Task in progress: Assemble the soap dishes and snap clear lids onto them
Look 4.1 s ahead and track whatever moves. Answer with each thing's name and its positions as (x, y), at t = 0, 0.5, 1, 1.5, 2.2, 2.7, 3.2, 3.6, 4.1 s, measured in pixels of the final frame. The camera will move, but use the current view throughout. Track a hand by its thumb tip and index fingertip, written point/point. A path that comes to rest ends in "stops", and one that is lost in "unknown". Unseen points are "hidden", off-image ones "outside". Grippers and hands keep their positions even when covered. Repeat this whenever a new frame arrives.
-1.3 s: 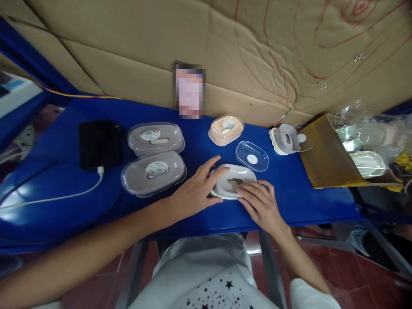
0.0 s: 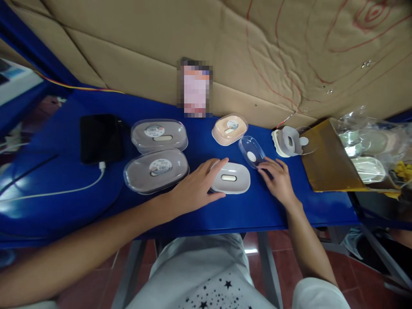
grey slotted soap tray: (230, 178) (230, 179) (231, 179) (232, 176) (260, 137) stops
clear lid with sticker: (252, 152) (260, 166) (232, 177) (234, 175) (261, 135) stops
grey slotted soap tray: (290, 141) (290, 141) (290, 141) (290, 141) (290, 150) (237, 175) (238, 184) (233, 187) (236, 196)
cream soap dish base: (277, 143) (277, 143) (277, 143) (277, 143) (277, 143) (277, 143) (285, 143) (274, 173) (246, 173)
left hand: (221, 192)/(229, 160) (222, 193)/(230, 161) (225, 195)/(228, 154) (223, 196)/(230, 159) (223, 192)/(234, 171) (222, 196)/(229, 186) (220, 171)/(224, 166) (221, 207)/(232, 195) (230, 187)/(233, 191)
right hand: (261, 171)/(259, 167) (262, 176)/(273, 157) (238, 195)/(240, 173) (240, 190)/(240, 170) (289, 167)/(287, 165) (254, 195)/(247, 190) (282, 157)/(284, 150) (276, 189)/(278, 187) (239, 210)/(241, 197)

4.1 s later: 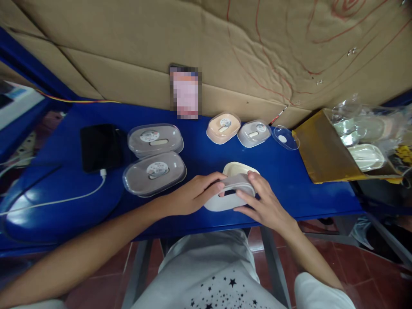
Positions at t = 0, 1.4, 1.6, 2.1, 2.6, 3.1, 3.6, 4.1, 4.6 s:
grey slotted soap tray: (230, 192) (230, 175) (231, 180) (231, 188) (230, 185) (233, 186) (231, 187) (253, 177) (284, 141)
clear lid with sticker: (285, 137) (276, 147) (273, 164) (257, 169) (231, 182) (234, 184) (232, 184) (254, 174) (284, 138)
left hand: (224, 184)/(228, 188) (220, 189)/(224, 176) (221, 193)/(228, 174) (221, 200)/(229, 165) (223, 201)/(227, 160) (224, 201)/(229, 163) (222, 200)/(230, 165) (219, 192)/(232, 170) (166, 184)/(166, 161)
right hand: (237, 207)/(236, 193) (282, 157)/(281, 156) (288, 161)/(283, 155) (255, 182)/(255, 163) (235, 202)/(226, 182) (236, 201)/(230, 182) (234, 202)/(225, 181) (256, 190)/(254, 172) (268, 152)/(263, 133)

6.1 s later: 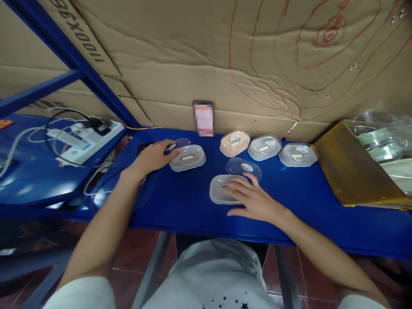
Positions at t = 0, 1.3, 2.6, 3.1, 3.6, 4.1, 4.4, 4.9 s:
grey slotted soap tray: (265, 148) (265, 148) (261, 158) (261, 152) (266, 147) stops
clear lid with sticker: (299, 153) (299, 153) (299, 153) (299, 153) (299, 153) (308, 155) (306, 149) hidden
grey slotted soap tray: (227, 189) (288, 177) (307, 189) stops
cream soap dish base: hidden (225, 204) (225, 204) (225, 204) (225, 204) (229, 207) (229, 208) (236, 209)
grey slotted soap tray: (187, 158) (170, 152) (174, 157) stops
pink slotted soap tray: (234, 144) (234, 144) (241, 148) (240, 144) (247, 140) (240, 144) stops
left hand: (179, 150)/(176, 143) (184, 160)/(182, 155) (242, 152)/(241, 144) (242, 155)/(243, 150) (241, 145)/(249, 138) (243, 206)/(248, 199) (231, 228)/(239, 211) (237, 228)/(246, 215)
right hand: (228, 209)/(223, 191) (284, 184)/(281, 171) (264, 159)/(262, 156) (265, 157)/(262, 152) (302, 157)/(291, 143) (308, 151)/(309, 144) (293, 162)/(294, 157) (299, 151)/(296, 149)

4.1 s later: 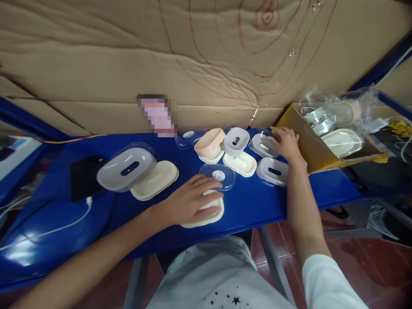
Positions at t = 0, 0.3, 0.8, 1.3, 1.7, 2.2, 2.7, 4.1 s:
grey slotted soap tray: (265, 146) (260, 145) (258, 137) (263, 139) (267, 140) stops
grey slotted soap tray: (274, 172) (274, 172) (274, 172) (274, 172) (274, 172) (260, 171) (263, 162) (263, 162)
cream soap dish base: (205, 209) (207, 208) (215, 207) (228, 186) (223, 148) (230, 157) hidden (238, 156)
grey slotted soap tray: (127, 169) (127, 169) (127, 169) (127, 169) (127, 169) (145, 172) (210, 158) (233, 131)
cream soap dish base: (155, 180) (155, 180) (155, 180) (155, 180) (155, 180) (155, 180) (155, 180) (179, 208)
left hand: (217, 204)/(221, 196) (211, 228)/(216, 208) (217, 226)/(224, 211) (234, 202)/(236, 194) (217, 166)/(230, 157) (154, 182)/(147, 167) (210, 174)/(210, 157) (173, 223)/(190, 201)
right hand: (269, 136)/(269, 129) (259, 148)/(260, 143) (261, 137)/(260, 135) unknown

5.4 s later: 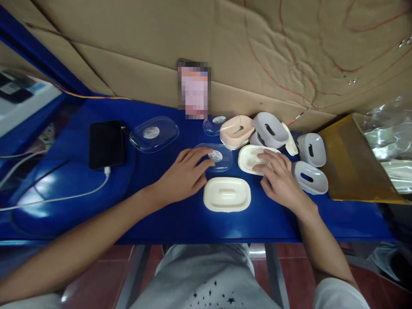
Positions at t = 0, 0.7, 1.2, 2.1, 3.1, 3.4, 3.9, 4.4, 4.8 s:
clear lid with sticker: (213, 157) (204, 158) (204, 158) (204, 158) (202, 159) (217, 167) (222, 181) (222, 179) (222, 186)
grey slotted soap tray: (310, 178) (310, 178) (310, 178) (276, 185) (221, 191) (218, 189) (221, 188) (221, 186) (221, 191)
cream soap dish base: (259, 160) (256, 160) (239, 170) (241, 174) hidden hidden hidden hidden hidden
cream soap dish base: (227, 194) (228, 195) (224, 208) (257, 136) (255, 168) stops
left hand: (205, 174)/(215, 167) (219, 205)/(225, 184) (207, 219)/(220, 206) (244, 148)/(251, 132) (201, 171)/(204, 151) (215, 190)/(219, 165) (218, 202)/(227, 180) (220, 204)/(230, 180) (213, 206)/(223, 186)
right hand: (265, 178)/(252, 171) (254, 175)/(248, 160) (244, 188)/(233, 175) (268, 198)/(268, 187) (223, 209)/(216, 190) (228, 211)/(228, 183) (230, 206)/(223, 177) (231, 200)/(224, 175) (232, 204)/(234, 166)

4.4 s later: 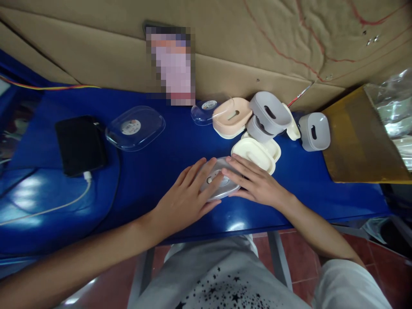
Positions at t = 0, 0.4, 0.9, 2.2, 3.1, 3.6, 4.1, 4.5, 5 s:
clear lid with sticker: (218, 177) (219, 182) (234, 200) (320, 174) stops
grey slotted soap tray: (218, 182) (218, 186) (232, 202) (318, 177) stops
pink slotted soap tray: (232, 117) (232, 117) (232, 117) (213, 180) (214, 171) (212, 178) (221, 188) (216, 186) (208, 192)
clear lid with sticker: (207, 111) (207, 111) (207, 111) (207, 111) (207, 111) (211, 132) (220, 153) (216, 180) (208, 187)
left hand: (218, 200)/(227, 174) (212, 201)/(221, 179) (222, 227)/(235, 184) (199, 188)/(208, 180) (206, 191)/(200, 153) (209, 146)/(212, 126) (219, 172)/(220, 146) (208, 198)/(217, 172) (197, 208)/(198, 186)
right hand: (230, 194)/(220, 170) (231, 197)/(230, 159) (243, 221)/(232, 208) (253, 190)/(247, 174) (230, 185)/(214, 184) (232, 184)/(220, 177) (237, 186)/(235, 164) (230, 191)/(218, 174) (233, 193)/(206, 196)

